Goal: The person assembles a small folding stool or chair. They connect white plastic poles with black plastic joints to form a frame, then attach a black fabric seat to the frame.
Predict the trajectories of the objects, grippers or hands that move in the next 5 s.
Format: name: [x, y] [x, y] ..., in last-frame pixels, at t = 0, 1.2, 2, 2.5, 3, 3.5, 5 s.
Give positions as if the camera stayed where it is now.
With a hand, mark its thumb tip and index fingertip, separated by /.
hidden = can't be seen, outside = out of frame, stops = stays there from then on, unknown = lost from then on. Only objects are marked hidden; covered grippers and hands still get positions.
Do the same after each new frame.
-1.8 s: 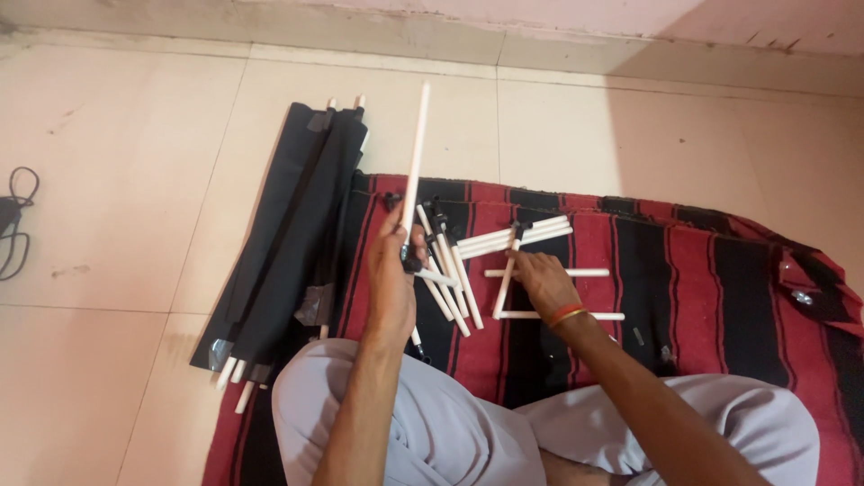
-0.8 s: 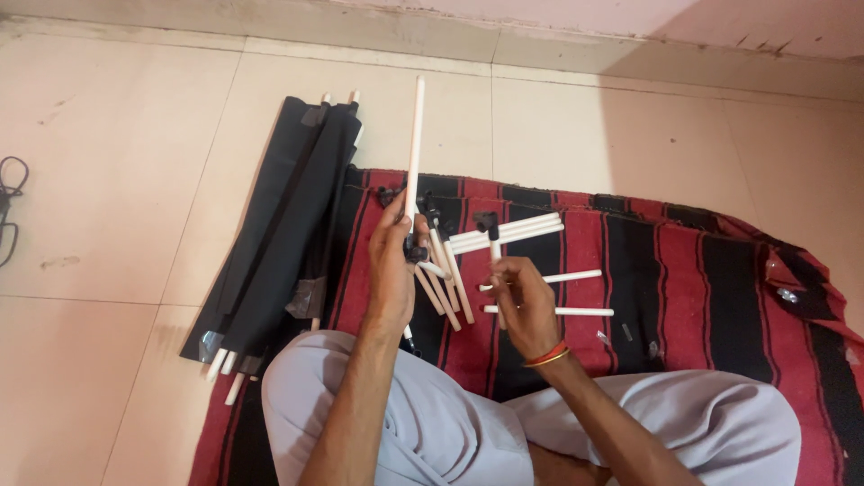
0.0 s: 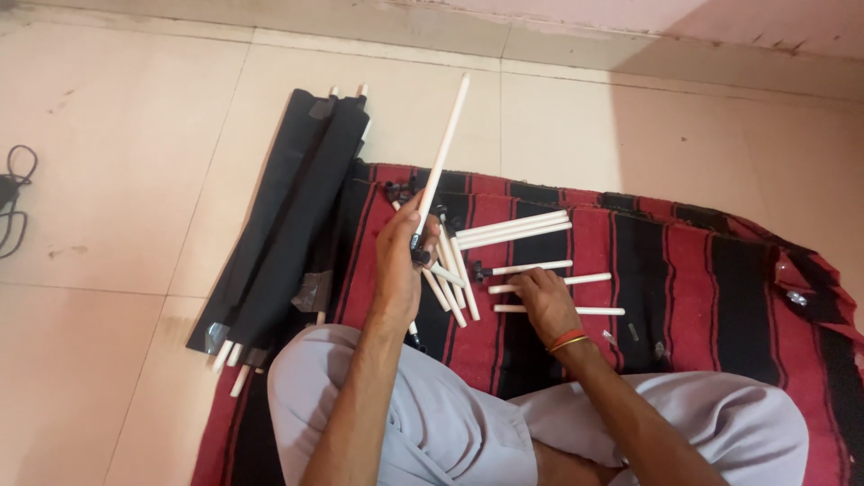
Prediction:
white pole with black joint and side leg: [443, 159] [519, 212] [520, 237] [536, 266] [537, 247] [543, 252] [531, 264]
white pole with black joint: [524, 267] [589, 272] [621, 280] [613, 322] [608, 310] [619, 320] [598, 341]
plain white pole: [549, 282] [546, 306] stops
left hand: [415, 218]/[431, 193] [424, 222]/[454, 234] [413, 223]/[446, 247] [432, 228]/[471, 254] [455, 242]/[456, 228] [471, 253]/[467, 229] [463, 255]/[456, 231]
right hand: [518, 291]/[513, 283] [620, 224]/[594, 223] [643, 231]/[610, 241] [627, 273]/[602, 278] [617, 265]/[612, 244] [618, 267]/[611, 252] [599, 286]/[588, 280]

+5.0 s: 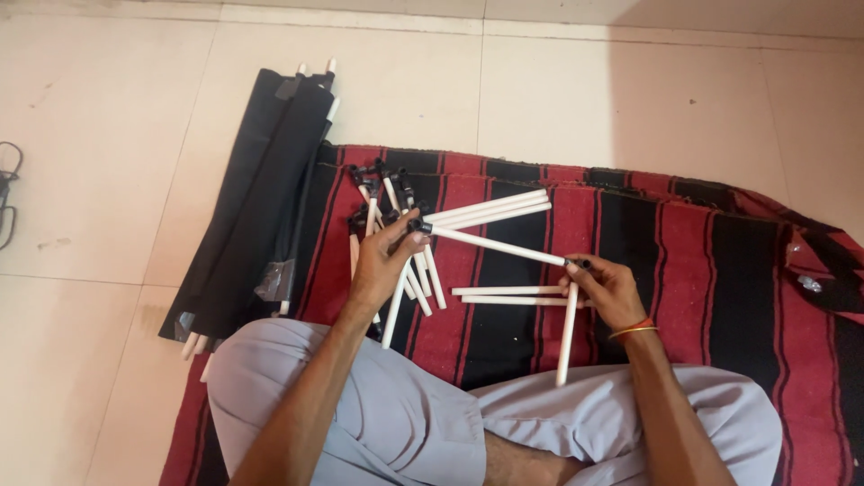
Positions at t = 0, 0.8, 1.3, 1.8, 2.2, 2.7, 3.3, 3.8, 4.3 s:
white pole with black joint and side leg: [497, 246] [499, 249] [532, 210] [558, 210] [496, 235] [496, 190] [497, 163] [504, 163] [504, 163]
white pole with black joint: [568, 327] [566, 326] [557, 325] [471, 262] [407, 209] [405, 139] [432, 116] [439, 115] [439, 115]
left hand: [418, 237]/[415, 212] [421, 244]/[419, 216] [328, 202]/[356, 186] [478, 294]/[492, 271] [422, 233]/[440, 241] [362, 192]/[385, 186] [360, 191]/[398, 191] [366, 194]/[400, 197] [370, 204]/[399, 204]
right hand: [574, 268]/[565, 261] [573, 269]/[567, 259] [587, 269]/[580, 260] [520, 279]/[517, 271] [519, 251]/[501, 243] [510, 181]/[497, 190] [505, 159]/[495, 168] [420, 294]/[433, 320] [439, 384]/[452, 391]

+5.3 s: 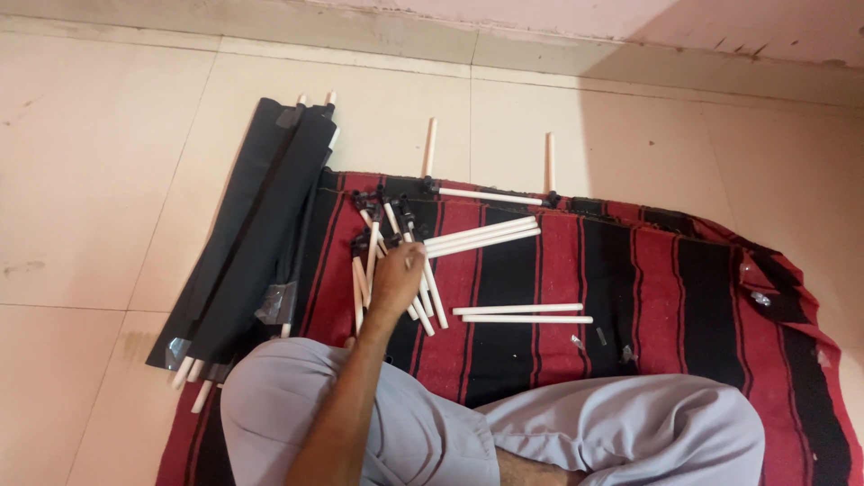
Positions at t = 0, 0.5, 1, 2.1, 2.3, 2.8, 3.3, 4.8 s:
plain white pole: [527, 319] [528, 313] [525, 316] [529, 310] [530, 306] [525, 307] [522, 310] [473, 223]
white pole with black joint: hidden [413, 285] [413, 290] [439, 272] [449, 276] [444, 277] [447, 281] [403, 293]
left hand: [422, 248]/[421, 246] [403, 275]/[397, 255] [417, 278]/[388, 251] [445, 277]/[437, 243] [459, 263]/[459, 231] [465, 270]/[467, 248] [473, 275]/[472, 251] [399, 240]/[400, 225]
right hand: [486, 408]/[487, 405] [535, 322]/[530, 310] [529, 320]/[528, 308] [533, 317]/[530, 304] [535, 314]/[534, 300] [531, 317]/[529, 300] [529, 320]/[526, 303] [526, 319]/[521, 303]

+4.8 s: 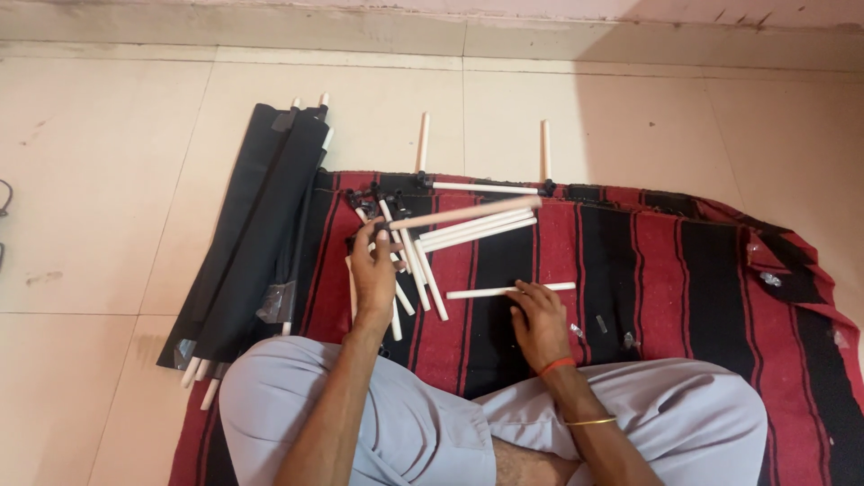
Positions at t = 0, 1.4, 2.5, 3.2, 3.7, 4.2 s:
plain white pole: [463, 215] [499, 254] [510, 264] [536, 286] [525, 277] [528, 277]
white pole with black joint: [390, 286] [400, 261] [414, 260] [430, 277] stops
white pole with black joint: hidden [553, 343] [561, 346] [603, 329] [600, 323] [599, 321]
left hand: [383, 234]/[385, 220] [409, 232]/[410, 217] [428, 239]/[428, 222] [431, 263]/[444, 244] [425, 264]/[432, 247] [430, 265]/[435, 250]
right hand: [516, 308]/[510, 292] [606, 276]/[561, 289] [600, 278]/[580, 319] [653, 289]/[618, 305] [633, 270]/[603, 290] [633, 270]/[610, 290]

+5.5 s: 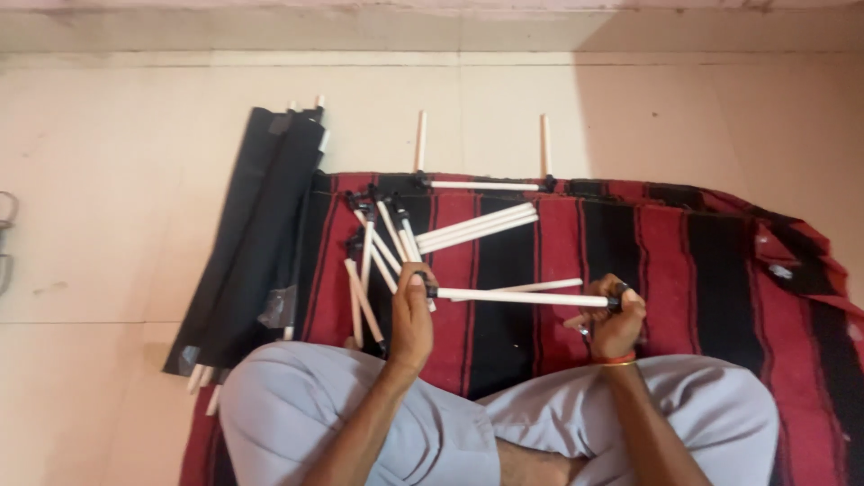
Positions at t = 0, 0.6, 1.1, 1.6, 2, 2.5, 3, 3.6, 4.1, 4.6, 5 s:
plain white pole: [521, 297] [524, 299] [522, 295] [520, 283] [501, 188] [476, 172] [478, 176] [470, 176] stops
white pole with black joint: [423, 293] [425, 294] [426, 289] [417, 212] [425, 125] [411, 121] [415, 133] [406, 135] stops
white pole with black joint: [591, 315] [593, 313] [595, 312] [603, 239] [581, 137] [538, 132] [533, 147] stops
plain white pole: [518, 289] [518, 289] [518, 289] [518, 289] [518, 289] [518, 289] [518, 289] [518, 289] [524, 295] [517, 285] [496, 284]
white pole with black joint: hidden hidden hidden hidden [424, 250] [424, 250] [424, 250] [419, 282] [443, 319] [421, 290] [409, 269]
left hand: [413, 272]/[435, 278] [418, 275]/[435, 283] [421, 276]/[435, 278] [420, 266]/[427, 249] [420, 185]/[427, 169] [414, 188]/[416, 156] [409, 194]/[411, 160] [415, 231]/[414, 214] [433, 277]/[441, 255] [422, 241]/[421, 221] [422, 240]/[425, 220]
right hand: [632, 287]/[601, 298] [632, 292]/[602, 304] [634, 290]/[601, 292] [622, 302]/[622, 283] [580, 200]/[588, 186] [543, 178]/[547, 169] [557, 212]/[565, 185] [525, 304]/[520, 280] [526, 312]/[523, 289] [528, 302]/[527, 289] [512, 310]/[508, 281]

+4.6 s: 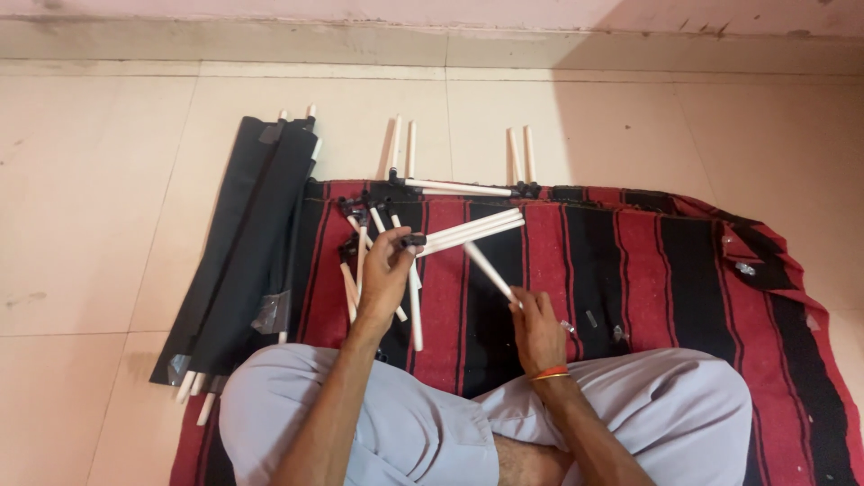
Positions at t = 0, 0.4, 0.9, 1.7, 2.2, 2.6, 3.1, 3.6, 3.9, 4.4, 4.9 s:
plain white pole: [505, 289] [486, 288] [472, 286] [473, 285] [469, 291] [471, 290] [485, 288] [472, 299] [440, 329] stops
white pole with black joint: [414, 294] [402, 274] [383, 288] [378, 285] [373, 289] [374, 293] [388, 281] [414, 318] stops
black fabric seat with poles: [251, 248] [251, 248] [251, 248] [251, 248] [251, 248] [251, 248] [251, 248] [251, 248] [251, 248] [252, 246] [292, 201]
left hand: [413, 248]/[412, 229] [413, 247]/[415, 228] [415, 248]/[417, 228] [417, 251]/[420, 228] [412, 250]/[417, 231] [410, 252]/[415, 233] [382, 248]/[378, 230] [395, 268]/[396, 256] [347, 244]/[340, 232] [250, 290]/[222, 285] [281, 241]/[262, 227]
right hand: [515, 305]/[514, 293] [501, 313]/[497, 285] [493, 315]/[489, 288] [493, 314]/[494, 292] [493, 314]/[488, 301] [490, 313]/[491, 306] [498, 310]/[504, 301] [487, 332]/[486, 310] [464, 359]/[452, 344] [460, 355]/[449, 343] [465, 352]/[457, 340]

